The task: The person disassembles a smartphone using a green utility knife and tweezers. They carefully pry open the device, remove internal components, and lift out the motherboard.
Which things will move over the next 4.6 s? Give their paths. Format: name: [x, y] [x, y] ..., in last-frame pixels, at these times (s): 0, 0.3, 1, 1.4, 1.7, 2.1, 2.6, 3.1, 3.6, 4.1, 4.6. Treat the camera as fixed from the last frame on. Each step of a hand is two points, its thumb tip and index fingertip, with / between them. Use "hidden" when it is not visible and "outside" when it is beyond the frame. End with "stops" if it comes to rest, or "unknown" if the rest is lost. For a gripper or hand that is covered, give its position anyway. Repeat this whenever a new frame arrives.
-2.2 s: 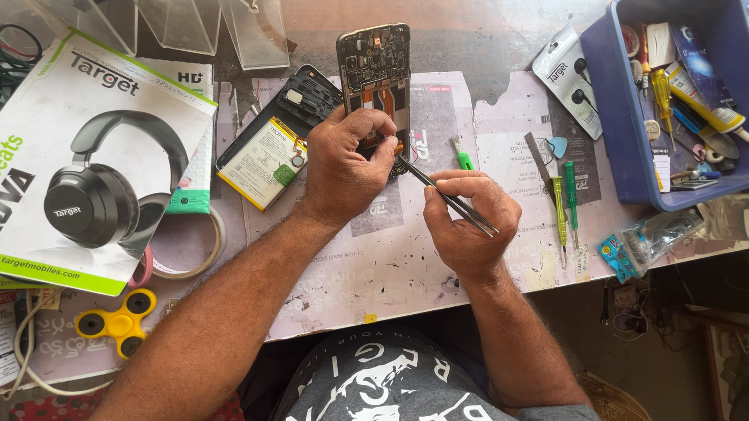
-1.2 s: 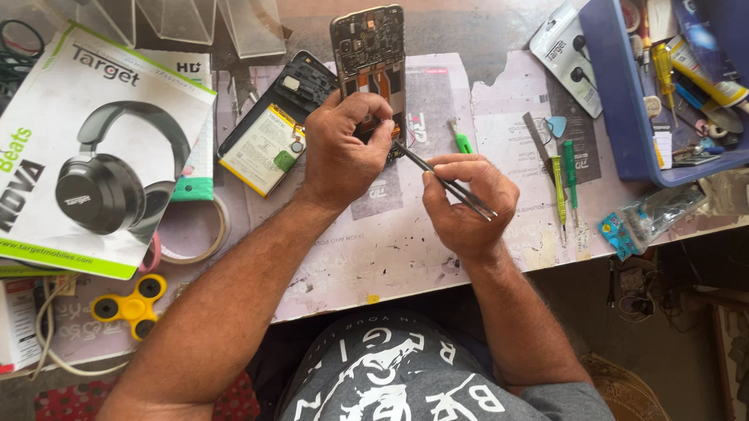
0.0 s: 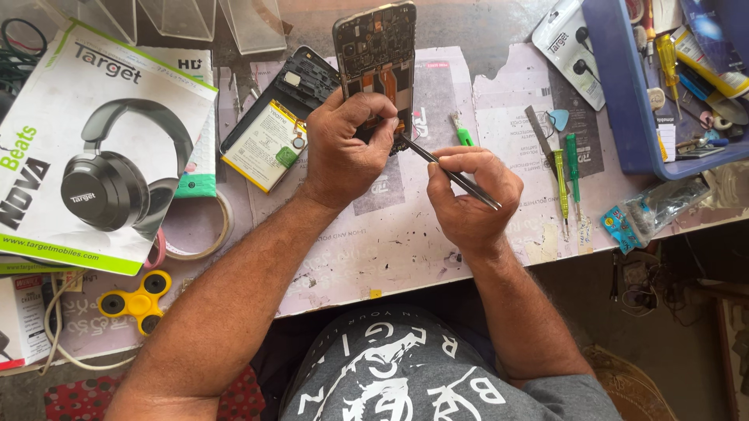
metal tweezers: [452, 174] [456, 174] [453, 176] [455, 177] [454, 180] [476, 167] [502, 153] stops
left hand: [395, 119]/[391, 114] [395, 118]/[391, 113] [393, 116]/[393, 108] [392, 117]/[389, 109] [393, 116]/[389, 109] [394, 116]/[388, 110] [396, 125]/[392, 119] [388, 120]/[382, 114] [396, 124]/[391, 120] [378, 119]/[388, 104] [375, 120]/[388, 105]
right hand: [433, 164]/[445, 164] [434, 160]/[447, 160] [437, 160]/[448, 162] [436, 162]/[449, 163] [436, 164]/[447, 165] [492, 154]/[491, 155] [544, 383]/[548, 376] [575, 351]/[567, 337] [536, 198]/[545, 187] [428, 99]/[423, 71] [424, 109]/[417, 86]

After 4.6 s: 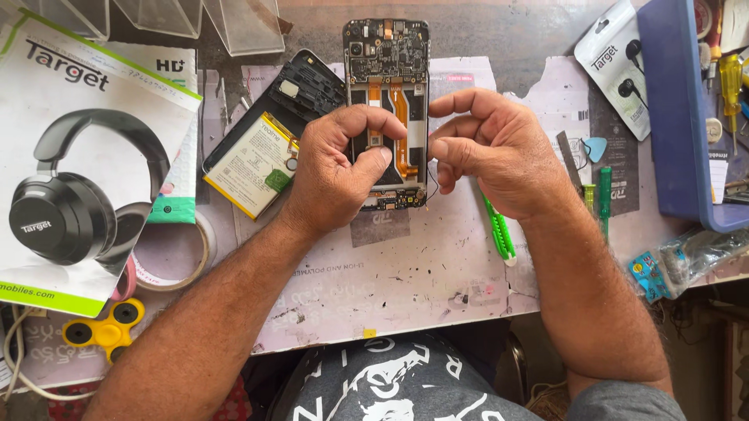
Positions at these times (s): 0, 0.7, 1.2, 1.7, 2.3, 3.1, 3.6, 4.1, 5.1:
green utility knife: [494, 214] [494, 214] [494, 214] [494, 214] [567, 256] [472, 296] [451, 293] [439, 298] [437, 294]
left hand: [382, 153]/[398, 138] [377, 146]/[399, 139] [361, 139]/[394, 137] [376, 155]/[389, 137] [386, 156]/[399, 138] stops
right hand: [439, 143]/[433, 112] [431, 146]/[425, 115] [431, 155]/[420, 118] [525, 114]/[542, 114] [556, 226]/[548, 185] [434, 256]/[432, 252] [416, 261]/[410, 253] [411, 270]/[405, 260] [413, 273]/[406, 259]

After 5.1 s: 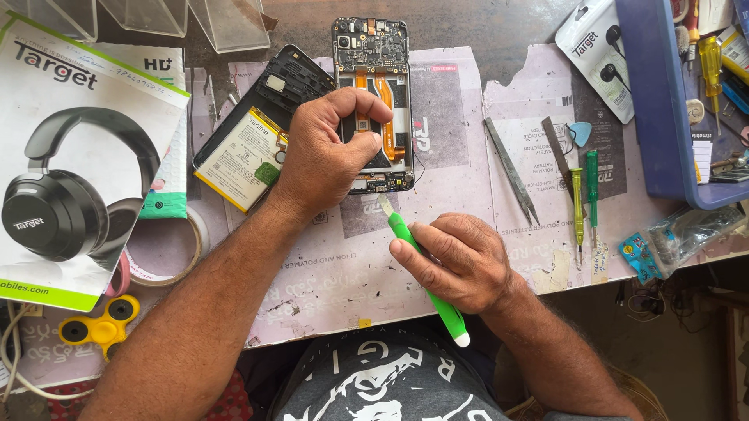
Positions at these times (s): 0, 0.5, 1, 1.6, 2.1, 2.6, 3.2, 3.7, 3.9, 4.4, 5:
green utility knife: [426, 275] [425, 273] [426, 272] [483, 242] [479, 241] [505, 206] [509, 195] [537, 204] [575, 219] [479, 227] [448, 227]
small black circuit board: [392, 182] [391, 180] [391, 179] [394, 174] [395, 174] [396, 174] [395, 173] [471, 180] [504, 184] [502, 188] [500, 193]
right hand: [403, 258]/[395, 241] [403, 256]/[395, 239] [405, 253]/[397, 242] [440, 208]/[457, 197] [441, 206]/[450, 194] [467, 192]/[467, 182] [480, 186]/[472, 175] [507, 188]/[505, 177] [549, 193]/[559, 184] [463, 208]/[455, 199] [511, 205]/[519, 192]

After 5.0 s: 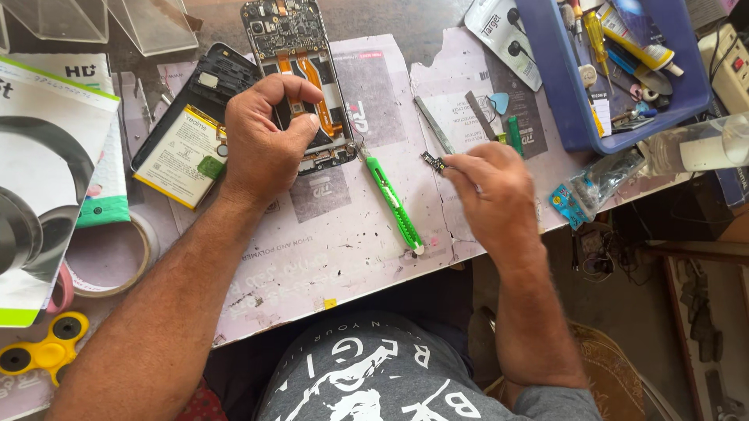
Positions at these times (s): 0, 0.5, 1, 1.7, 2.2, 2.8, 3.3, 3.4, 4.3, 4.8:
opened smartphone with exposed circuitry: [300, 84] [298, 84] [329, 93] [343, 100] [341, 96] [342, 107] [340, 140] [351, 134] [341, 114] [345, 109]
small black circuit board: [434, 163] [399, 175] [349, 192] hidden hidden hidden hidden hidden hidden [179, 126]
left hand: [308, 118]/[317, 101] [309, 114]/[314, 100] [327, 126]/[339, 114] [335, 132]/[349, 124] [339, 134]/[328, 102] [328, 139]/[299, 31] [348, 140]/[334, 77] [344, 139]/[343, 107] [345, 125]/[346, 111] [352, 126]/[357, 102]
right hand: [445, 171]/[449, 157] [426, 168]/[433, 162] [357, 192]/[359, 182] [261, 9]/[261, 5] [393, 92]/[404, 76] [422, 189]/[426, 147] [278, 132]/[289, 124] [193, 99]/[187, 88] [174, 104]/[174, 103] [171, 102]/[154, 105]

